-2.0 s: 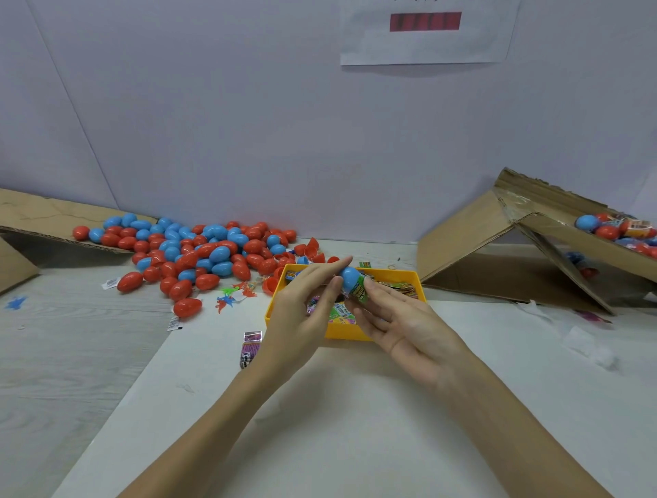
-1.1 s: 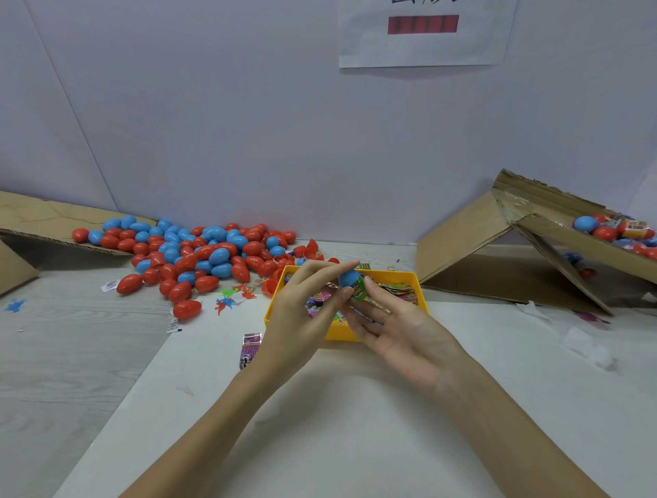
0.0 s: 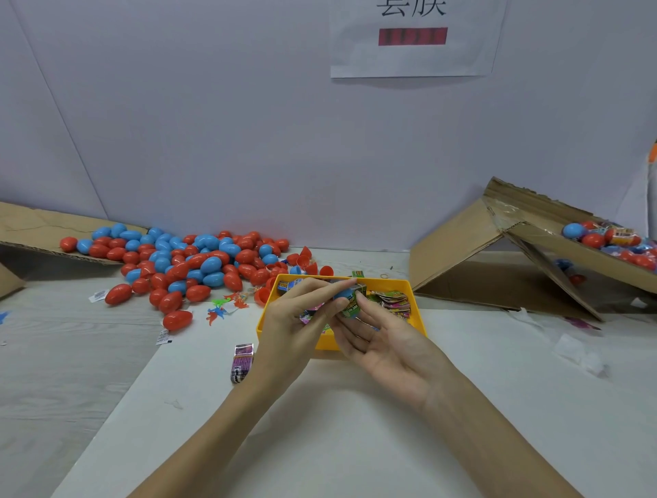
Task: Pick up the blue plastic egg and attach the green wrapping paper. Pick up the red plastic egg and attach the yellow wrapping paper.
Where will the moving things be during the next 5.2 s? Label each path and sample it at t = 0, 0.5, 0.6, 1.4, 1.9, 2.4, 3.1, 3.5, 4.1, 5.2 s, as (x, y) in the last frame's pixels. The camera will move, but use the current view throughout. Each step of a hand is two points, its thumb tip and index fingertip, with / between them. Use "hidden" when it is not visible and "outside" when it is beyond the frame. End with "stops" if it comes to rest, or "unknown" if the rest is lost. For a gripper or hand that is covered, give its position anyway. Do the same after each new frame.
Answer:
blue plastic egg: (347, 297) (341, 300) (340, 300) (345, 305) (555, 224) (582, 231) (624, 241) stops
green wrapper sleeve: (354, 302) (349, 302) (347, 299) (353, 305) hidden hidden hidden (632, 245) stops
red plastic egg: hidden hidden hidden hidden hidden hidden (293, 279) (328, 302) (316, 295) (331, 311)
left hand: (339, 302)/(347, 278) (344, 312)/(346, 281) (342, 314)/(345, 280) (348, 321)/(346, 289) (326, 300)/(326, 295) (242, 269)/(249, 262) (308, 290)/(294, 268) (329, 312)/(335, 281) (316, 299)/(319, 281) (352, 316)/(352, 306)
right hand: (351, 293)/(337, 291) (351, 294)/(336, 292) (338, 301)/(338, 292) (336, 308)/(342, 294) (478, 200)/(453, 204) (375, 288)/(358, 286) (372, 290)/(355, 291) (341, 305)/(337, 291) (369, 301)/(363, 302) (364, 297)/(358, 292)

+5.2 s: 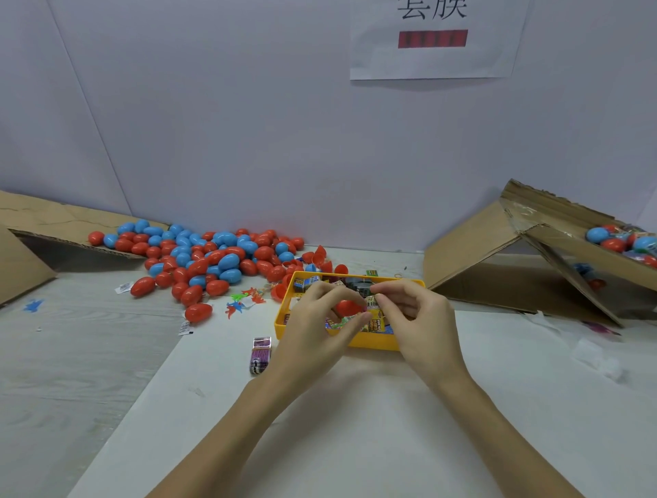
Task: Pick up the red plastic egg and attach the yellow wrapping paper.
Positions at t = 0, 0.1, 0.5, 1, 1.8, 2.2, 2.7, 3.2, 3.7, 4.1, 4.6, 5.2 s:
red plastic egg: (348, 307) (344, 306) (339, 305) (354, 293) (357, 301) (358, 298) (358, 297) (361, 298) (363, 299) (361, 296) stops
yellow wrapper sleeve: (374, 311) (372, 312) (363, 307) (376, 298) (373, 302) (371, 292) (371, 292) (373, 292) (374, 296) stops
left hand: (369, 313)/(368, 303) (373, 310)/(365, 302) (363, 304)/(357, 299) (358, 298)/(353, 275) (366, 309)/(360, 284) (367, 309)/(355, 287) (366, 307)/(359, 283) (364, 307)/(361, 283) (365, 308)/(365, 284) (371, 308)/(366, 273) (360, 308)/(366, 268) (364, 300)/(370, 271)
right hand: (381, 295)/(375, 290) (379, 297)/(372, 290) (371, 295)/(369, 284) (384, 289)/(381, 293) (378, 293)/(373, 291) (380, 292)/(377, 285) (380, 292)/(378, 284) (382, 291)/(379, 282) (380, 291)/(378, 283) (378, 293)/(371, 289) (374, 294)/(363, 291) (371, 292)/(359, 291)

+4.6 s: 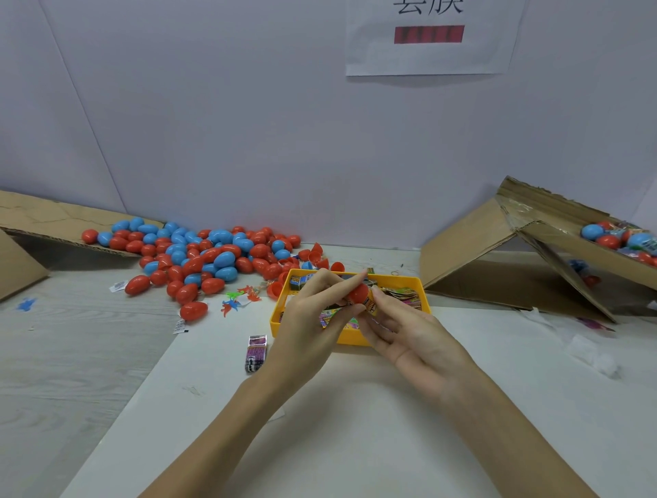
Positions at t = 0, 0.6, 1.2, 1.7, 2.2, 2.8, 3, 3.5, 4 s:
yellow wrapper sleeve: (372, 303) (370, 298) (365, 301) (363, 307) (362, 306) (367, 292) (357, 289) (362, 292) (364, 296)
left hand: (356, 305)/(362, 265) (360, 298)/(366, 269) (356, 297)/(367, 274) (356, 295)/(370, 279) (353, 293)/(369, 282) (361, 303)/(359, 277) (354, 294)/(353, 280) (358, 307)/(355, 281) (349, 315)/(352, 295)
right hand: (370, 292)/(359, 289) (367, 290)/(355, 289) (367, 291)/(353, 288) (365, 294)/(350, 294) (363, 293)/(354, 290) (378, 292)/(372, 285) (386, 289)/(367, 281) (382, 286)/(364, 284) (348, 308)/(365, 292)

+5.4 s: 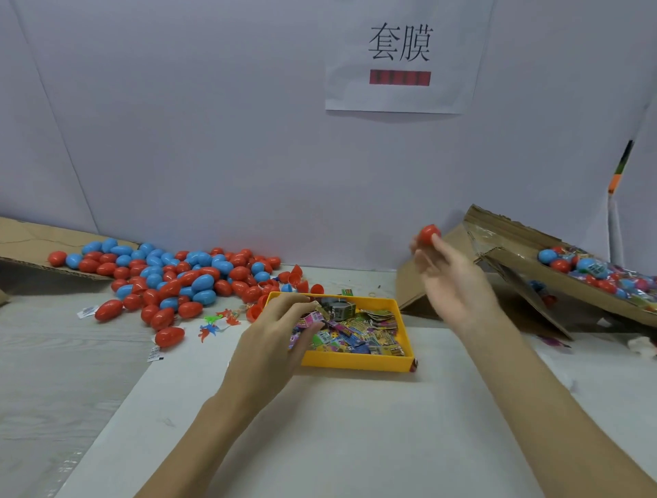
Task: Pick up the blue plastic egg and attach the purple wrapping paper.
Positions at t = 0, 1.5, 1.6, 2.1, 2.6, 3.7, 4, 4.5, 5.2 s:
red plastic egg: (428, 238) (558, 268) stops
yellow wrapper sleeve: (427, 247) hidden (563, 270) stops
blue plastic egg: (202, 282) (302, 305) (312, 320) (330, 320) (337, 327) (322, 320) (307, 317) (332, 316) (338, 323)
purple wrapper sleeve: hidden hidden hidden hidden hidden (354, 312) (343, 318) (350, 328) (357, 324)
left hand: (318, 323)/(315, 303) (323, 314)/(321, 298) (323, 324)/(327, 314) (335, 332)/(331, 301) (339, 338)/(339, 299) (323, 328)/(326, 302) (323, 311)/(325, 304) (338, 329)/(342, 322) (338, 328)/(336, 302)
right hand: (430, 239)/(419, 235) (370, 312)/(355, 308) (362, 315)/(350, 300) (340, 325)/(339, 314) (339, 325)/(341, 316) (368, 319)/(365, 306) (353, 321)/(351, 320) (354, 312)/(333, 329) (363, 312)/(356, 320)

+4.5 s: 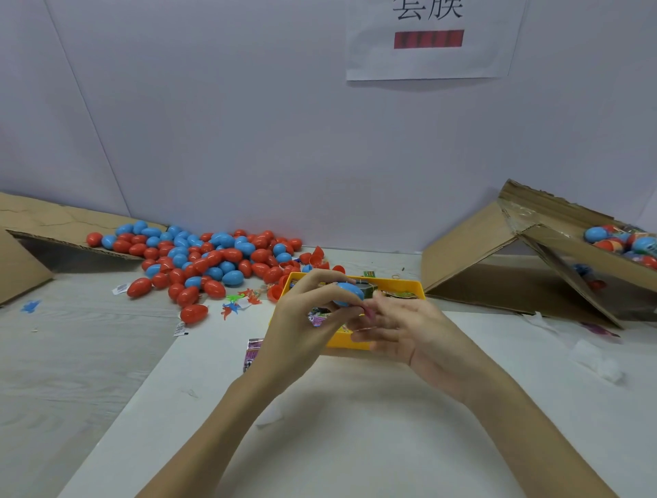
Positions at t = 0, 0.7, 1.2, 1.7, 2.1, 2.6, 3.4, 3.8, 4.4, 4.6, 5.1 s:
blue plastic egg: (349, 294) (355, 301) (352, 300) (353, 300) (354, 298) (354, 297) (356, 295) (360, 292) (362, 293) (362, 294) (354, 298)
purple wrapper sleeve: (370, 308) (377, 304) (368, 298) (367, 299) (367, 291) (367, 292) (367, 300) (367, 304) (363, 303) (363, 302) (360, 294)
left hand: (356, 308)/(361, 301) (356, 307)/(354, 281) (354, 308)/(353, 286) (357, 313)/(346, 285) (357, 312)/(352, 286) (354, 310)/(351, 284) (353, 309)/(357, 272) (354, 301)/(368, 273) (348, 294)/(365, 274) (348, 294)/(365, 277) (357, 309)/(361, 278)
right hand: (374, 291)/(351, 308) (383, 292)/(376, 300) (384, 284)/(373, 293) (371, 303)/(370, 292) (374, 299)/(372, 287) (373, 298)/(370, 286) (367, 299)/(355, 297) (367, 294)/(352, 293) (363, 290)/(344, 298) (363, 290)/(341, 297) (368, 286)/(347, 292)

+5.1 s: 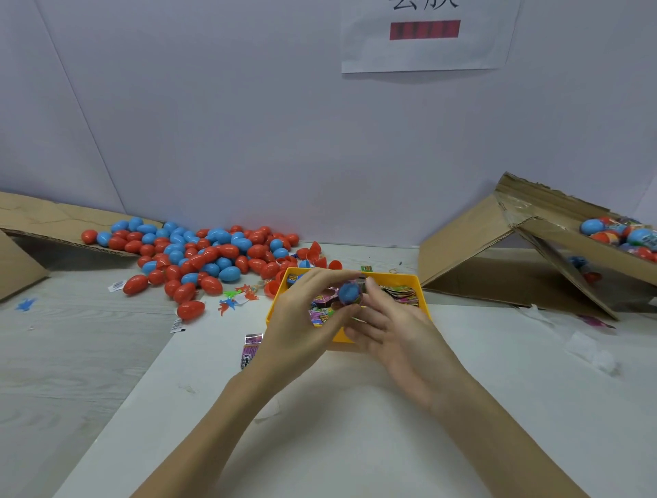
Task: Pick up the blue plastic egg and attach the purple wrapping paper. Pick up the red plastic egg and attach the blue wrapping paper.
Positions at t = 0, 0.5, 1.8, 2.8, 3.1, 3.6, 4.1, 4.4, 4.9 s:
blue plastic egg: (350, 293) (354, 298) (361, 301) (348, 293) (431, 214) (597, 227) stops
purple wrapper sleeve: (356, 289) (363, 298) (364, 301) (353, 292) (433, 224) (604, 223) stops
red plastic egg: hidden hidden hidden hidden hidden hidden (274, 267) (271, 264) (343, 294)
left hand: (354, 303)/(357, 272) (355, 311)/(356, 283) (356, 319)/(355, 287) (356, 308)/(347, 269) (328, 288)/(336, 268) (304, 288)/(313, 281) (273, 265)/(278, 263) (288, 267)/(277, 250) (348, 303)/(343, 276)
right hand: (365, 280)/(344, 287) (347, 298)/(358, 286) (342, 304)/(362, 293) (362, 292)/(361, 288) (440, 224)/(422, 216) (398, 275)/(380, 275) (399, 276)/(381, 275) (399, 277)/(380, 275) (352, 302)/(350, 287)

